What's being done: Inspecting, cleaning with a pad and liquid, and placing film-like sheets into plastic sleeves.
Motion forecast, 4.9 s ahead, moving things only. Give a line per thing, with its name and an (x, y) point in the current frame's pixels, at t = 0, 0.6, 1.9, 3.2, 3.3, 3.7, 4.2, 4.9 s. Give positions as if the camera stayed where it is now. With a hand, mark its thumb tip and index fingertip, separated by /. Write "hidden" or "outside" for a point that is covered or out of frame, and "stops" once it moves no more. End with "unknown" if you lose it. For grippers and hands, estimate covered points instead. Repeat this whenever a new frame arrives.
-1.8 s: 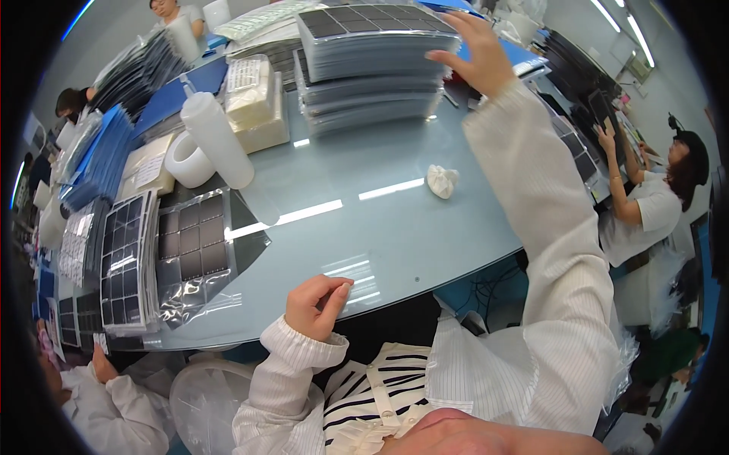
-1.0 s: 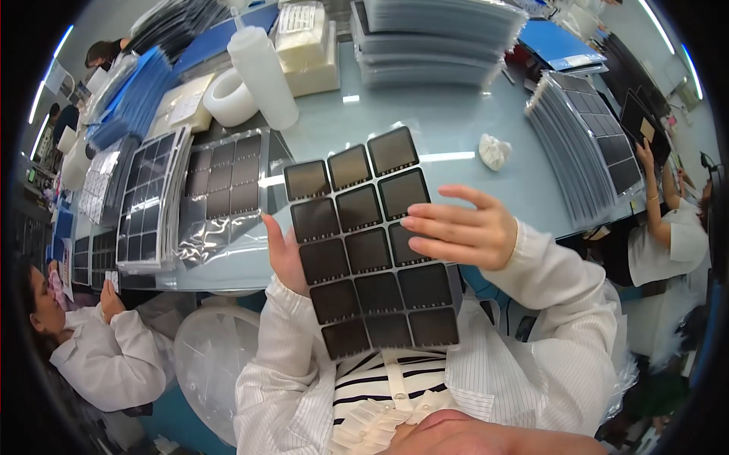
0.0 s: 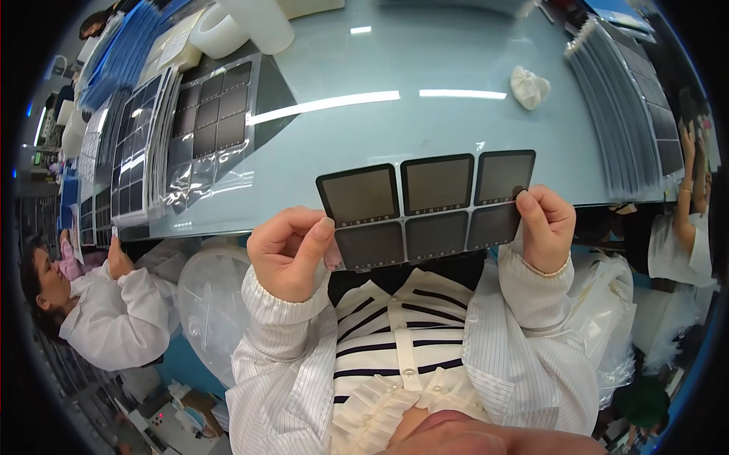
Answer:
clear sheet with a full grid of dark panels: (433, 222) (429, 222) (437, 230) (433, 229) (433, 229) (424, 236) (427, 230) (396, 231)
left hand: (327, 223)/(330, 225) (325, 235)/(326, 238) (314, 225)/(346, 243) (320, 235)/(337, 220) (329, 236)/(339, 220) (284, 206)/(345, 236) (304, 208)/(333, 215) (267, 209)/(276, 194)
right hand: (521, 197)/(514, 208) (531, 190)/(523, 199) (528, 189)/(521, 195) (523, 192)/(516, 195) (523, 194)/(516, 197) (514, 199)/(508, 201) (514, 194)/(509, 199) (498, 217)/(497, 228)

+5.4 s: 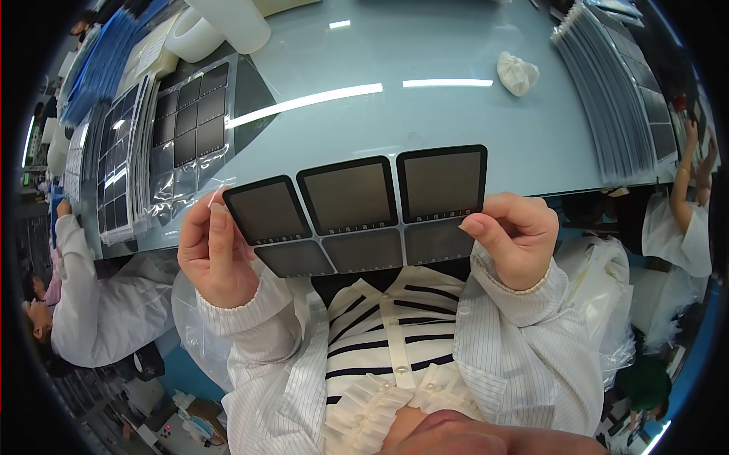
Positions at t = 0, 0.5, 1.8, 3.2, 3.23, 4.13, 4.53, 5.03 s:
clear sheet with a full grid of dark panels: (359, 227) (361, 222) (376, 190) (411, 202) (408, 202) (410, 196) (439, 187) (447, 154)
left hand: (213, 210)/(220, 187) (207, 218)/(226, 188) (268, 231)/(281, 239) (319, 280)/(322, 255) (318, 280)/(321, 256) (324, 277)/(328, 248) (336, 279)/(340, 250) (330, 248)/(333, 250)
right hand: (465, 220)/(468, 222) (468, 210)/(461, 201) (508, 152)/(494, 139) (540, 158)/(530, 135) (539, 158)/(529, 135) (531, 152)/(524, 129) (559, 145)/(552, 120) (579, 105)/(571, 76)

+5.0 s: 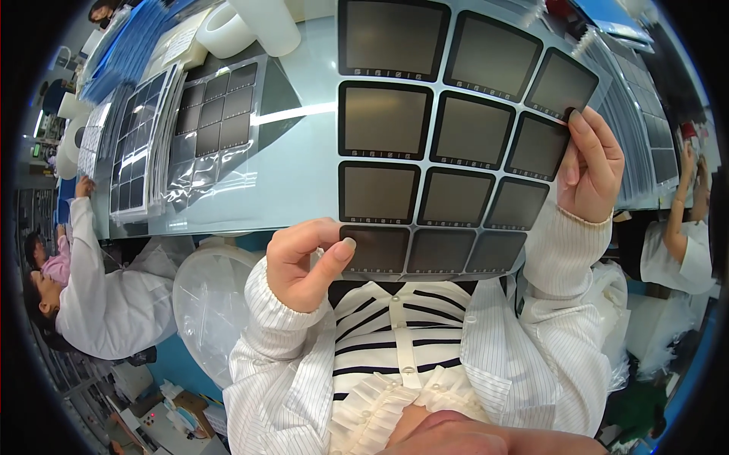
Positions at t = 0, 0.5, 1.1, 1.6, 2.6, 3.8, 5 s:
clear sheet with a full grid of dark panels: (461, 165) (459, 141) (407, 177) (399, 131) (507, 155) (480, 131) (396, 149)
small dark film panel: hidden hidden (481, 280) (471, 269) (541, 257) (531, 251) (474, 308)
left hand: (346, 245)/(348, 248) (343, 227)/(348, 219) (294, 259)/(306, 241) (274, 250)/(289, 240) (344, 231)/(338, 242) (289, 224)/(295, 245) (478, 325)/(477, 308)
right hand: (582, 127)/(576, 100) (587, 103)/(579, 79) (565, 59)/(548, 42) (580, 11)/outside (647, 35)/(633, 32) (630, 19)/(612, 12) (491, 59)/(476, 54)

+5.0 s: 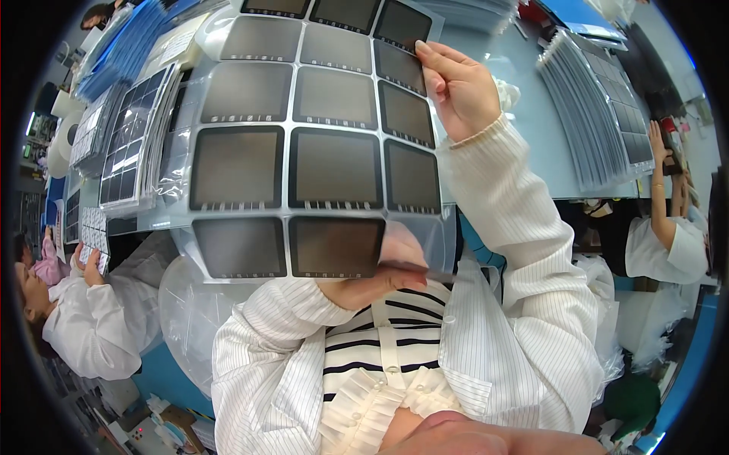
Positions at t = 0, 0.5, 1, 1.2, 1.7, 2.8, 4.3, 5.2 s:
clear sheet with a full grid of dark panels: (333, 125) (378, 97) (450, 62) (448, 81) (445, 146) (416, 179) (401, 199) (388, 186)
small dark film panel: (419, 271) (405, 231) (358, 251) hidden hidden hidden hidden hidden
left hand: (425, 289)/(423, 272) (380, 222)/(401, 207) (346, 251)/(351, 230) (251, 206)/(242, 200) (279, 261)/(327, 225) (327, 262)/(322, 211) (318, 287)/(311, 225) (297, 266)/(292, 214)
right hand: (424, 45)/(413, 44) (544, 49)/(535, 29) (625, 60)/(612, 36) (617, 69)/(604, 42) (565, 71)/(550, 51) (485, 96)/(472, 98) (481, 112)/(470, 119) (468, 102)/(457, 105)

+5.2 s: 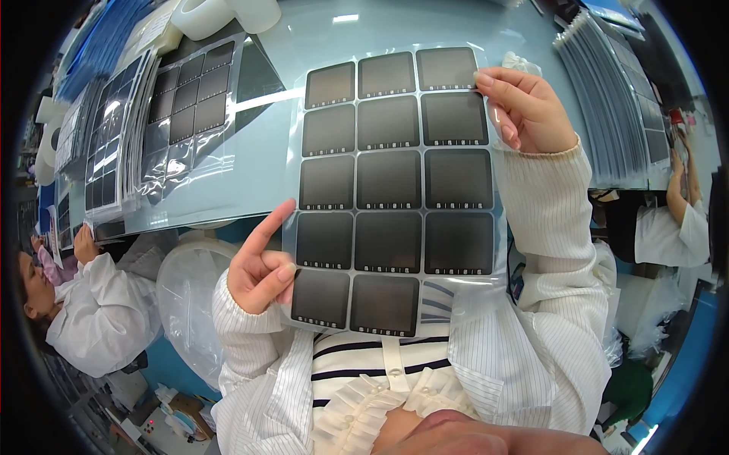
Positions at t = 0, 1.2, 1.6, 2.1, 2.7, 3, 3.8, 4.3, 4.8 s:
clear sheet with a full grid of dark panels: (388, 180) (383, 119) (367, 96) stops
clear sheet partly filled with dark panels: (187, 119) (187, 119) (187, 119) (187, 119) (188, 109) (183, 166) (249, 268) (272, 306) (295, 268)
small dark film panel: (182, 125) (182, 125) (182, 125) (182, 125) (183, 127) (159, 166) (299, 289) (357, 342) (378, 264)
left hand: (287, 269)/(280, 208) (298, 198)/(281, 148) (294, 170)/(291, 141) (164, 197)/(156, 209) (157, 163)/(161, 171) (122, 222)/(131, 193) (258, 390)/(266, 367) (296, 418)/(301, 401) (257, 341)/(269, 343)
right hand: (485, 79)/(470, 82) (442, 44)/(438, 48) (451, 129)/(450, 84) (461, 144)/(460, 106) (465, 144)/(463, 116) (448, 165)/(438, 132) (326, 292)/(283, 215) (368, 351)/(307, 272) (373, 312)/(341, 204)

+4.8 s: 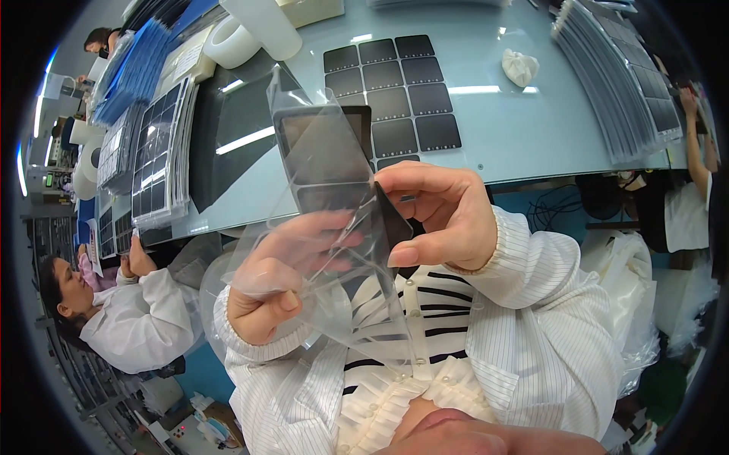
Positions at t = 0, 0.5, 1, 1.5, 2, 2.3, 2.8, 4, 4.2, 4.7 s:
clear sheet partly filled with dark panels: (330, 227) (256, 282) (230, 121) (238, 140) (243, 139) stops
small dark film panel: (393, 225) (501, 137) (457, 171) (442, 170) (441, 170) (442, 169) (445, 168) hidden hidden hidden
crumpled white cleaning pad: (519, 68) (519, 68) (519, 68) (519, 68) (519, 68) (519, 68) (519, 68) (421, 183) (426, 186) (437, 156)
left hand: (298, 293)/(307, 298) (152, 295)/(179, 288) (164, 139)/(176, 123) (206, 173)/(207, 197) (194, 199)/(195, 217) (281, 185)/(280, 182) (331, 183)/(337, 146) (321, 184)/(329, 148) stops
right hand: (393, 269)/(366, 187) (506, 154)/(494, 95) (457, 192)/(453, 151) (444, 195)/(446, 167) (444, 197)/(446, 166) (448, 197)/(449, 164) (535, 80)/(540, 55) (449, 158)/(437, 143) (440, 188)/(431, 173) (454, 157)/(446, 143)

